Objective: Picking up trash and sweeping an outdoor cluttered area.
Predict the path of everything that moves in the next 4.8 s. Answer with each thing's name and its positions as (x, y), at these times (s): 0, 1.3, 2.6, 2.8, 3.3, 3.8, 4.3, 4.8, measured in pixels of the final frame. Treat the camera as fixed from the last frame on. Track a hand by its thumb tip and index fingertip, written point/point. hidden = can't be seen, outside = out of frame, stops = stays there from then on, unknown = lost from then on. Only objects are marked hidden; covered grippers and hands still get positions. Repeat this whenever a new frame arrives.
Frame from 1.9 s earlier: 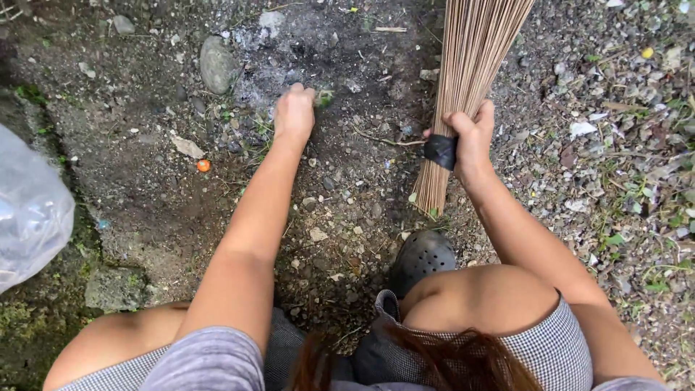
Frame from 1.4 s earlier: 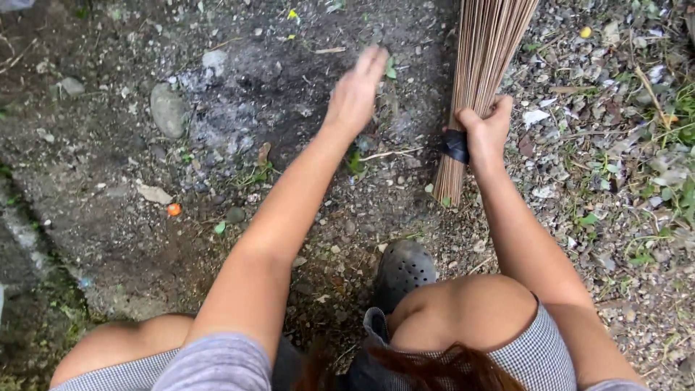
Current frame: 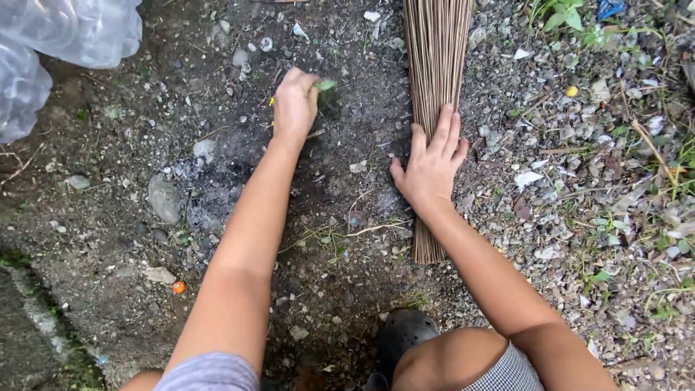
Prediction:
brown stick broom with black binding: (435, 87) (435, 87) (435, 87) (433, 90) (475, 119) (132, 275) (118, 265) hidden
bunch of green leaves: (325, 88) (363, 68) (328, 241) stops
left hand: (317, 89)/(321, 78) (360, 65)/(361, 58) (278, 233)/(274, 225) (271, 239)/(267, 234) (276, 246)/(272, 233) (182, 257)/(181, 254) (180, 259)/(177, 251) (252, 365)/(255, 362)
right hand: (395, 161)/(420, 125) (406, 160)/(427, 124) (441, 162)/(448, 152) (404, 161)/(411, 180) (445, 225)/(449, 203) (233, 330)/(222, 324) (187, 291)/(184, 299) outside

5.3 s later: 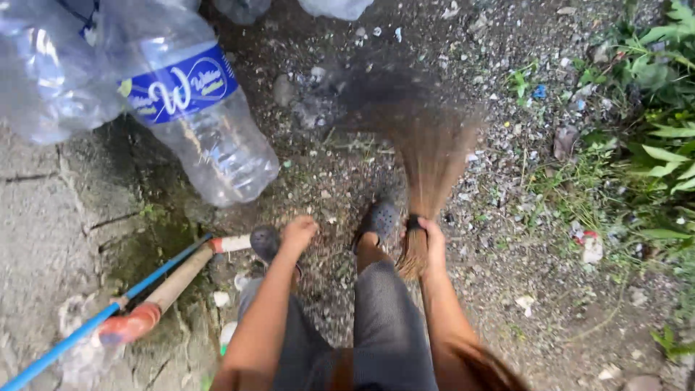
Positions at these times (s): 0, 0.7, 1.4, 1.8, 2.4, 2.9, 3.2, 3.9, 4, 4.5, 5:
brown stick broom with black binding: (429, 174) (359, 250) (281, 326) (318, 301) (365, 248) (439, 238) (282, 199) (404, 222) (465, 230) (519, 234) (440, 171)
left hand: (313, 222)/(310, 218) (235, 285)/(236, 279) (262, 316)/(261, 311) (259, 300)/(261, 294) (239, 281)/(242, 275) (272, 269)/(272, 257) (278, 261)/(279, 251) (355, 244)/(357, 237) (362, 248)/(364, 241) (364, 238)/(365, 233) (370, 161)/(374, 156)
right hand: (408, 215)/(398, 215) (305, 310)/(308, 303) (273, 372)/(278, 363) (282, 366)/(288, 351) (308, 303)/(317, 291) (386, 273)/(391, 265) (291, 230)/(290, 227) (420, 266)/(409, 263) (462, 280)/(450, 274) (457, 269)/(487, 269) (408, 201)/(419, 193)

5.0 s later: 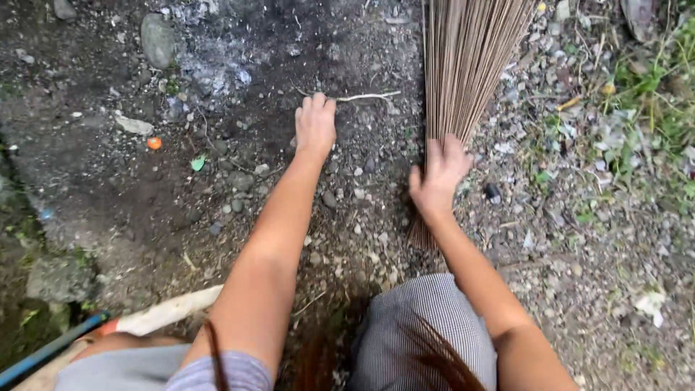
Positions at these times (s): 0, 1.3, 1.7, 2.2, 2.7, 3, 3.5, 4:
brown stick broom with black binding: (458, 87) (467, 122) stops
long pale twig: (362, 97) (425, 125) hidden hidden hidden hidden hidden hidden
left hand: (327, 116)/(331, 105) (375, 192)/(383, 169) (284, 246)/(285, 241) (298, 283)/(298, 279) (282, 287)/(278, 284) (295, 285)/(289, 285) (257, 280)/(258, 279) (138, 243)/(128, 237)
right hand: (414, 167)/(429, 141) (431, 137)/(425, 141) (365, 215)/(359, 214) (320, 290)/(323, 287) (314, 284)/(307, 279) (312, 285)/(311, 281) (288, 268)/(286, 263) (133, 253)/(138, 249)

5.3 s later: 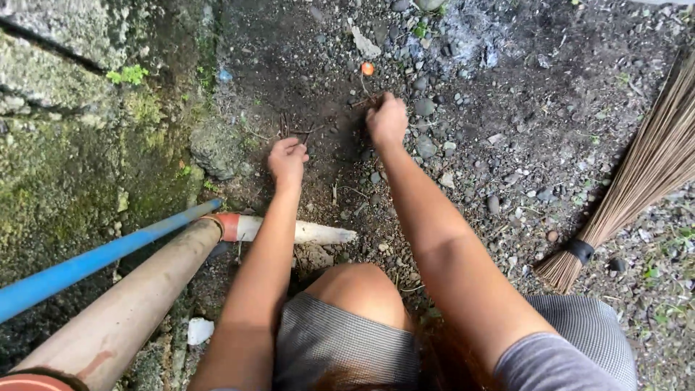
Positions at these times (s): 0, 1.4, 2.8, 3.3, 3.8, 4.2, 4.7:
bunch of small thin twigs: hidden hidden hidden hidden hidden (600, 34) (640, 85)
left hand: (301, 145)/(297, 140) (427, 125)/(418, 124) outside outside outside (599, 31)/(592, 29) (636, 86)/(633, 82)
right hand: (371, 111)/(380, 101) (437, 114)/(433, 95) outside outside (612, 33)/(611, 26) (623, 48)/(626, 39) outside

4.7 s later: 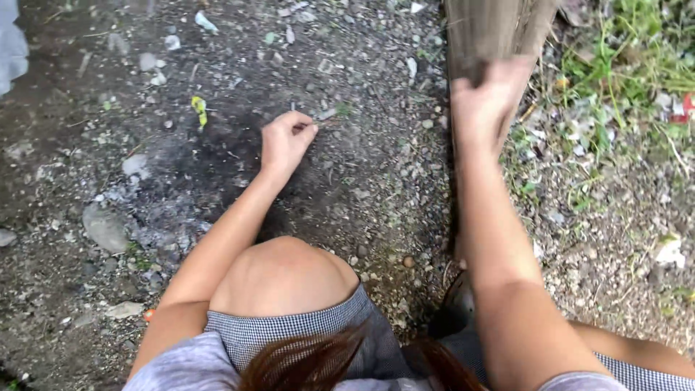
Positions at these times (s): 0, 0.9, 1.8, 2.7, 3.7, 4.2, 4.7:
bunch of small thin twigs: (317, 123) (370, 115) (356, 114) (414, 165) (317, 281) outside (229, 328)
left hand: (315, 129)/(310, 125) (371, 100)/(374, 102) (341, 83)/(357, 89) (422, 155)/(421, 149) (320, 277)/(326, 275) outside/(202, 390) (240, 327)/(235, 330)
right hand: (471, 85)/(484, 73) (430, 101)/(423, 96) (374, 116)/(388, 115) (432, 46)/(428, 42) (372, 269)/(377, 259) (268, 335)/(272, 332) (293, 279)/(292, 265)

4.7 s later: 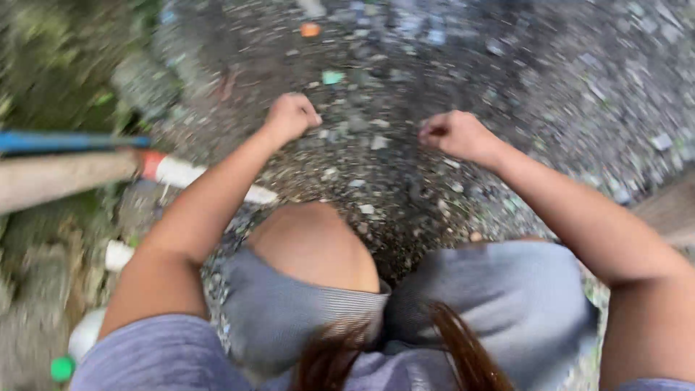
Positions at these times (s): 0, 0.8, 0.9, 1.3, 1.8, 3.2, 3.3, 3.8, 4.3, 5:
brown stick broom with black binding: (668, 212) outside outside hidden hidden hidden hidden hidden hidden hidden
left hand: (319, 123)/(312, 120) (525, 235)/(519, 228) (541, 258)/(532, 252) outside/(550, 375) outside outside outside outside unknown
right hand: (422, 143)/(430, 135) outside outside outside outside outside outside outside outside outside

